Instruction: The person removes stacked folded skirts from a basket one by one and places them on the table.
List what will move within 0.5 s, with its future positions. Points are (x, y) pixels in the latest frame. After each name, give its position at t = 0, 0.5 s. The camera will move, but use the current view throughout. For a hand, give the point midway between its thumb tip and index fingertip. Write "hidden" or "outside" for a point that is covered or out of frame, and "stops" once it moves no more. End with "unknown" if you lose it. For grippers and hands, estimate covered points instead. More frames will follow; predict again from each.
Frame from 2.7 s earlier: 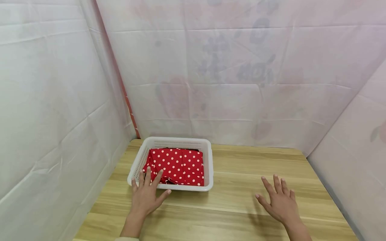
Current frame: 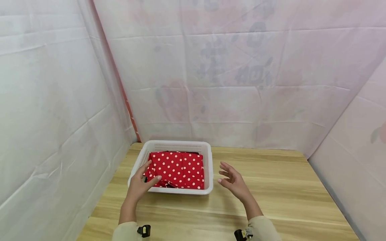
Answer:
right hand: (224, 172) (208, 165)

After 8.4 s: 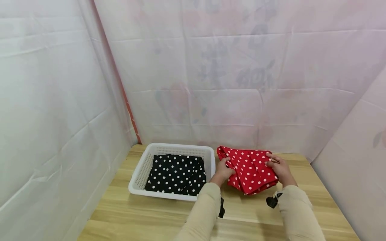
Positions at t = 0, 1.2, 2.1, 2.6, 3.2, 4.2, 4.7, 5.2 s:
red polka-dot skirt: (249, 170) (248, 178) stops
left hand: (237, 166) (236, 178) (237, 180) (221, 177) (197, 174) (164, 170) (160, 169) (161, 172)
right hand: (272, 158) (280, 178) (275, 180) (268, 181) (247, 178) (205, 169) (200, 170) (196, 175)

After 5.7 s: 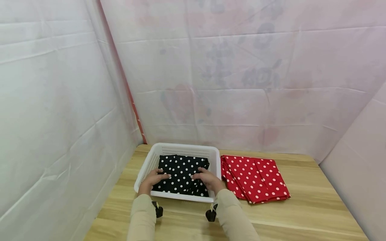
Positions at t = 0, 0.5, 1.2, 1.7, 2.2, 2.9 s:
black polka-dot skirt: (182, 175) (181, 175) (180, 174) (182, 170) (182, 171) (190, 181)
left hand: (168, 175) (171, 176) (166, 172) (165, 167) (160, 171) (167, 178)
right hand: (199, 175) (198, 172) (200, 170) (203, 165) (204, 165) (213, 174)

